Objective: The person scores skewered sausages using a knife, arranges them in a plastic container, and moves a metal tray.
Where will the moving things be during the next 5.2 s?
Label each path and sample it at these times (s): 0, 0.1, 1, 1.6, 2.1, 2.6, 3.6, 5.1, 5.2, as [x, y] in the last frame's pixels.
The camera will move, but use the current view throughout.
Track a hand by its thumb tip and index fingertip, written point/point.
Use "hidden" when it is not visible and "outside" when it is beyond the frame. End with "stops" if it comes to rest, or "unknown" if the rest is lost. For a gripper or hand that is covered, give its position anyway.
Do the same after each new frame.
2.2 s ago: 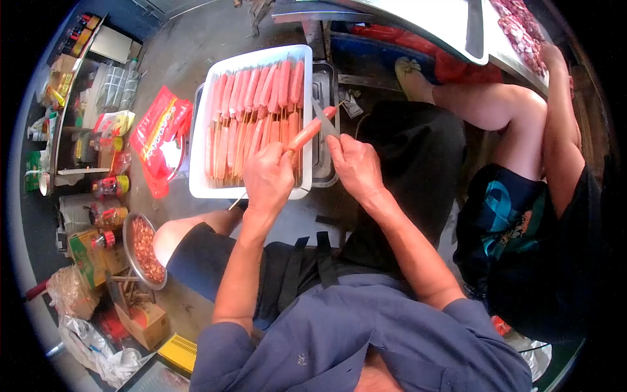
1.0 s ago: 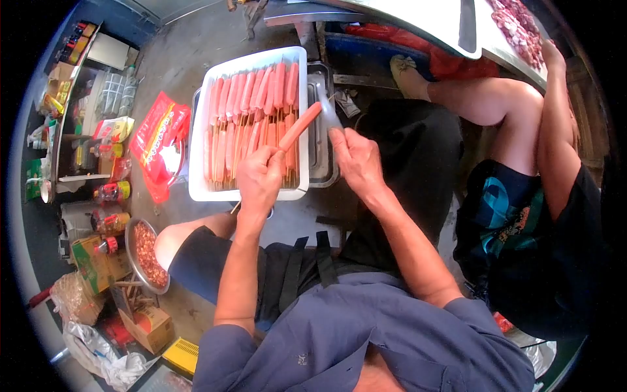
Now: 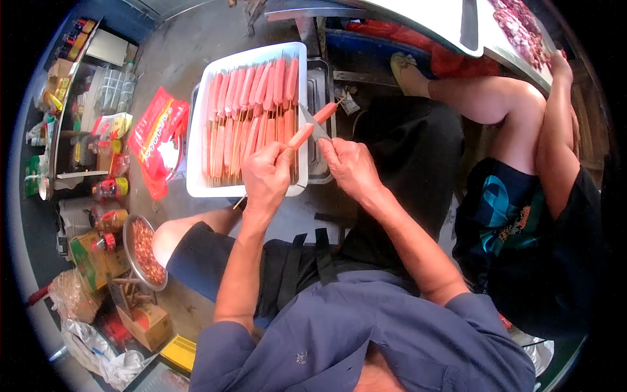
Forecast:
small knife: [315, 128] [315, 128] [325, 123] [307, 128] [308, 129] [317, 125] [324, 118] [320, 121] [313, 122]
skewered sausage: [312, 125] [312, 126] [309, 127] [310, 123] [318, 126] [314, 129] [311, 130] [212, 91] [212, 91]
left hand: [289, 151]/[287, 154] [288, 150]/[287, 153] [284, 154]/[284, 156] [285, 150]/[288, 158] [295, 152]/[298, 162] [294, 152]/[296, 161] [289, 155]/[292, 164] [218, 115]/[223, 119] [220, 116]/[225, 119]

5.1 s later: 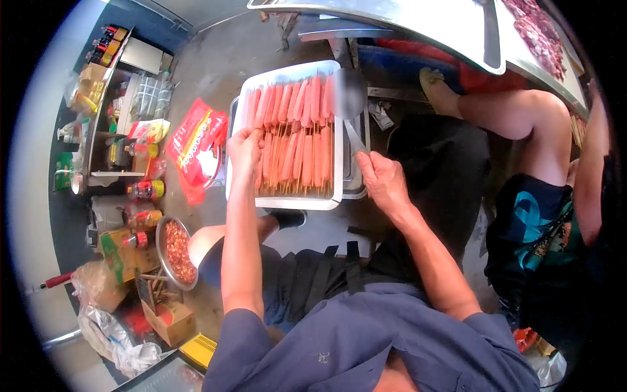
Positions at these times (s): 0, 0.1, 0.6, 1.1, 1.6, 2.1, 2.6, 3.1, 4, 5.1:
small knife: [355, 140] [348, 140] [349, 141] [354, 142] [346, 147] [351, 141] [327, 160] [328, 159] [348, 144] [357, 139]
skewered sausage: hidden hidden hidden outside outside outside outside outside [336, 124] [356, 133]
left hand: [258, 130]/[263, 134] [260, 131]/[264, 134] [317, 129]/[309, 129] [319, 103]/[313, 101] outside outside outside outside [310, 146]/[313, 151] [333, 155]/[332, 162]
right hand: [360, 154]/[366, 171] [356, 157]/[363, 175] [356, 157]/[364, 173] [360, 156]/[364, 171] [355, 158]/[358, 173] [364, 155]/[364, 171] [344, 173]/[347, 186] [344, 173]/[347, 186] [355, 163]/[362, 175] [362, 157]/[369, 171]

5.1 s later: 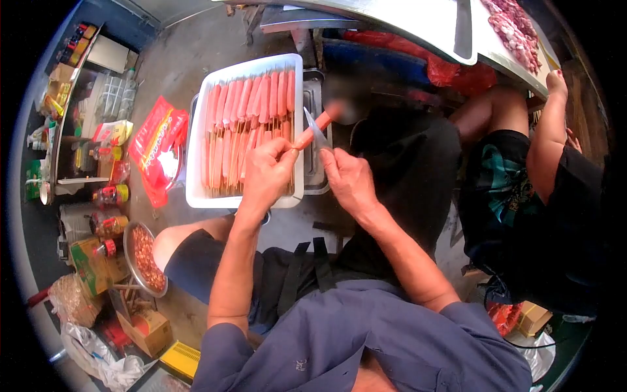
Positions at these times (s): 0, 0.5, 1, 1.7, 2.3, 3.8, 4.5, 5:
skewered sausage: [316, 126] [314, 131] [306, 135] [303, 128] [319, 132] [307, 134] [307, 131] [315, 136]
left hand: [292, 150]/[291, 158] [291, 154]/[291, 163] [285, 157]/[286, 165] [281, 152]/[283, 163] [298, 156]/[298, 166] [285, 159]/[286, 167] [289, 155]/[292, 166] [298, 157]/[300, 168]

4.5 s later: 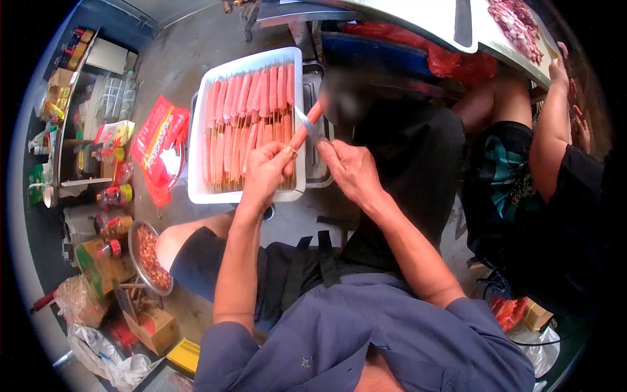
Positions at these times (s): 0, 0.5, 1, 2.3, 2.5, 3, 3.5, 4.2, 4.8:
small knife: [310, 126] [324, 122] [325, 120] [327, 122] [327, 123] [328, 132] [324, 127] [311, 134] [307, 142]
skewered sausage: [308, 123] [315, 128] [315, 131] [309, 134] [309, 135] [302, 137] [207, 111] [207, 97] hidden
left hand: [290, 148]/[293, 159] [298, 149]/[301, 161] [298, 155]/[299, 165] [291, 155]/[292, 164] [289, 154]/[292, 163] [289, 154]/[289, 163] [205, 142]/[208, 145] [222, 121]/[213, 117] outside
right hand: [321, 145]/[333, 161] [329, 142]/[337, 158] [331, 136]/[344, 152] [332, 137]/[340, 153] [333, 138]/[340, 153] [329, 143]/[336, 158] [325, 143]/[332, 159] [318, 152]/[327, 167] [315, 153]/[322, 167]

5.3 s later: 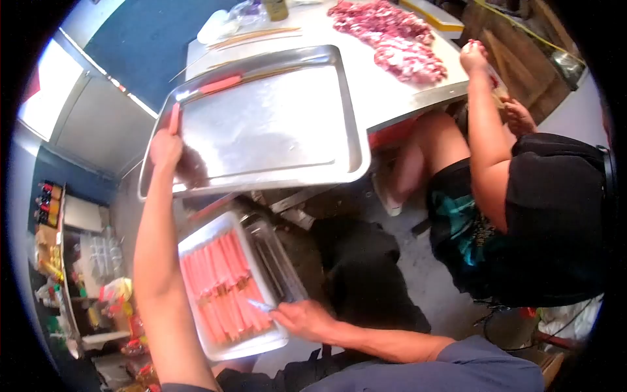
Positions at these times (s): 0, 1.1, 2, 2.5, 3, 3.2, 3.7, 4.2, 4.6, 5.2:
small knife: [263, 308] [267, 296] [273, 289] [278, 285] [281, 281] [282, 285] [280, 285] [271, 291] [270, 296] [274, 287]
skewered sausage: [174, 119] [247, 301] [265, 300] [263, 304] [262, 306] [261, 307] [258, 301] [265, 296] [270, 300] [266, 301]
left hand: [172, 135]/[175, 110] [245, 314]/[251, 319] [263, 315]/[264, 315] [260, 318]/[266, 321] [258, 318]/[264, 321] [258, 318]/[263, 322] [253, 314]/[253, 313] [260, 311]/[267, 315] [266, 312]/[271, 318] [259, 313]/[261, 316]
right hand: [273, 314]/[283, 317] [281, 311]/[291, 311] [283, 302]/[302, 305] [285, 298]/[299, 302] [287, 292]/[301, 296] [288, 294]/[306, 299] [286, 296]/[301, 298] [283, 302]/[299, 305] [283, 308]/[299, 309] [285, 301]/[300, 304]

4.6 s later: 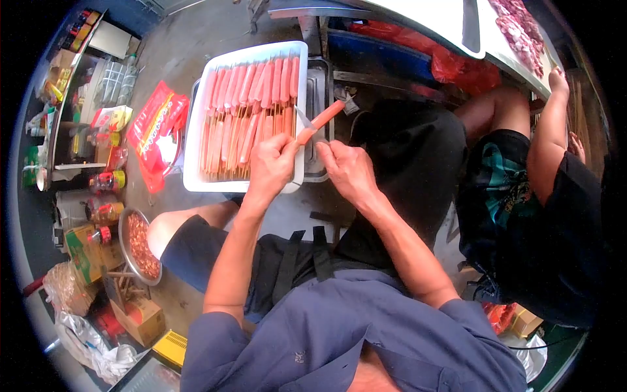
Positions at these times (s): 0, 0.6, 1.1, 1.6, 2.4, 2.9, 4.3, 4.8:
small knife: [311, 127] [323, 118] [330, 121] [322, 131] [326, 127] [335, 112] [329, 121] [333, 118]
skewered sausage: [320, 122] [315, 120] [312, 120] [312, 119] [311, 117] [301, 113] [315, 124] [309, 129]
left hand: [297, 142]/[297, 153] [288, 140]/[286, 145] [288, 139]/[288, 145] [286, 141]/[285, 148] [288, 140]/[289, 145] [281, 141]/[282, 151] [296, 149]/[296, 159] [292, 151]/[291, 160]
right hand: [320, 146]/[330, 159] [328, 137]/[336, 153] [328, 138]/[339, 154] [324, 142]/[334, 156] [329, 141]/[341, 154] [338, 131]/[342, 149] stops

